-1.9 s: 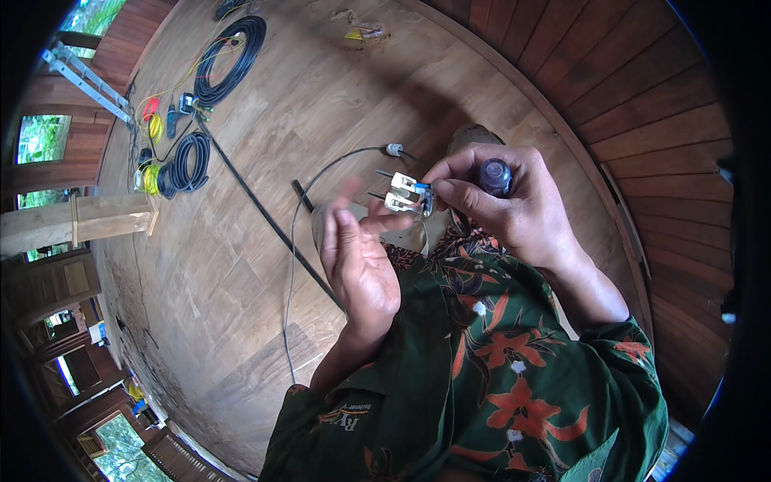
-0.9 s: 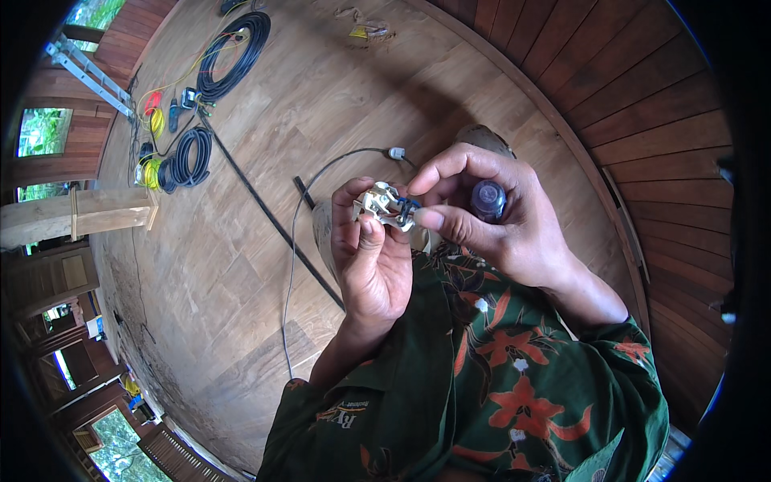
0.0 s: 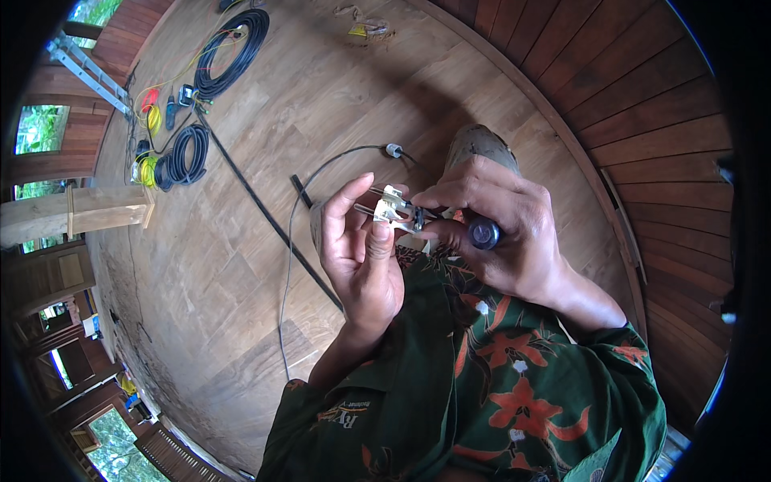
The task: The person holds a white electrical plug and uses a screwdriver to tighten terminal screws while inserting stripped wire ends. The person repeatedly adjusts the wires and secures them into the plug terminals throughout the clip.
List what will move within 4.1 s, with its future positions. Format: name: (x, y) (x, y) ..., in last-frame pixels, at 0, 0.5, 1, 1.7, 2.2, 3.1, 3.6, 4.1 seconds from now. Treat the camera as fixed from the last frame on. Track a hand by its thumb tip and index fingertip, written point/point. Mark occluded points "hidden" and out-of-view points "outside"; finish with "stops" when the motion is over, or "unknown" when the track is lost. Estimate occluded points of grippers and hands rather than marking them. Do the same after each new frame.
white two-pin electrical plug: (394, 208) (386, 214) (378, 218) (397, 217) (402, 221) (406, 223) (400, 217) (392, 213)
screwdriver with translucent purple handle: (483, 233) (487, 247) (494, 245) (506, 221) (501, 227) (482, 240) (465, 240) (478, 245)
left hand: (383, 224)/(361, 174) (382, 236)/(359, 198) (372, 240)/(348, 201) (391, 244)/(368, 196) (399, 249)/(371, 212) (406, 240)/(384, 201) (424, 248)/(389, 192) (401, 235)/(373, 183)
right hand: (435, 237)/(429, 202) (429, 250)/(442, 230) (439, 240)/(438, 206) (444, 220)/(442, 208) (447, 221)/(444, 206) (444, 222)/(444, 210) (443, 241)/(438, 217) (430, 233)/(430, 202)

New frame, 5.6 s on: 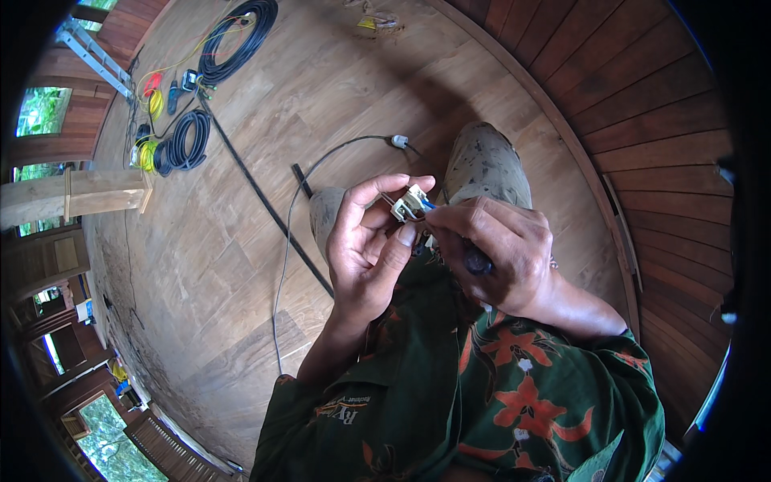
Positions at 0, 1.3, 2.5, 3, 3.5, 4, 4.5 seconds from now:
white two-pin electrical plug: (411, 205) (415, 205) (464, 264) (465, 266) stops
screwdriver with translucent purple handle: (478, 259) (546, 194) (548, 209) (505, 191) (510, 205) (529, 229) (534, 245)
left hand: (413, 225)/(393, 172) (448, 233)/(413, 172) (476, 277)/(481, 243) (471, 278)/(479, 254) (471, 279)/(480, 259) stops
right hand: (449, 230)/(444, 222) (519, 167)/(491, 162) (676, 126)/(556, 92) (520, 161)/(489, 127) (534, 208)/(498, 166) (555, 263)/(545, 202) (562, 269)/(575, 218)

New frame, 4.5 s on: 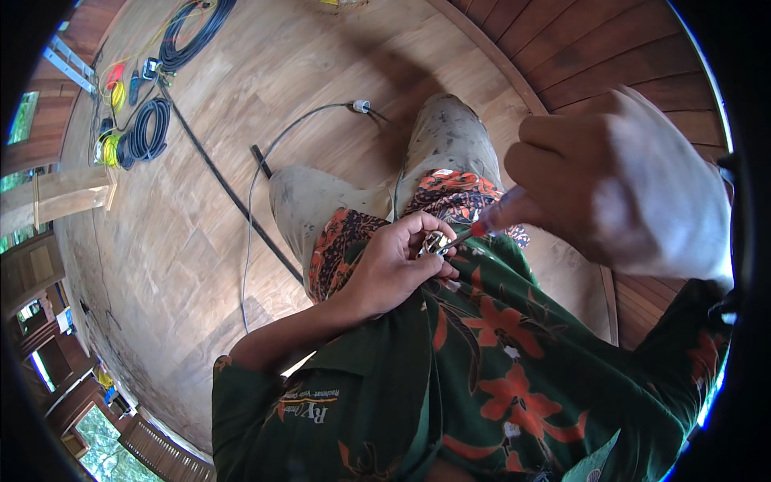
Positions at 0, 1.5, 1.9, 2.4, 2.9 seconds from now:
white two-pin electrical plug: (434, 245) (438, 252) (437, 254) (442, 259) (446, 245)
screwdriver with translucent purple handle: (501, 214) (509, 252) (503, 251) (492, 255) (496, 246)
left hand: (440, 256)/(449, 238) (445, 265)/(453, 250) (445, 268)/(454, 256) (446, 273)/(457, 263) (447, 241)/(461, 241)
right hand: (535, 242)/(548, 184) (567, 280)/(573, 236) (547, 292)/(551, 244) (548, 266)/(537, 242) (578, 272)/(546, 242)

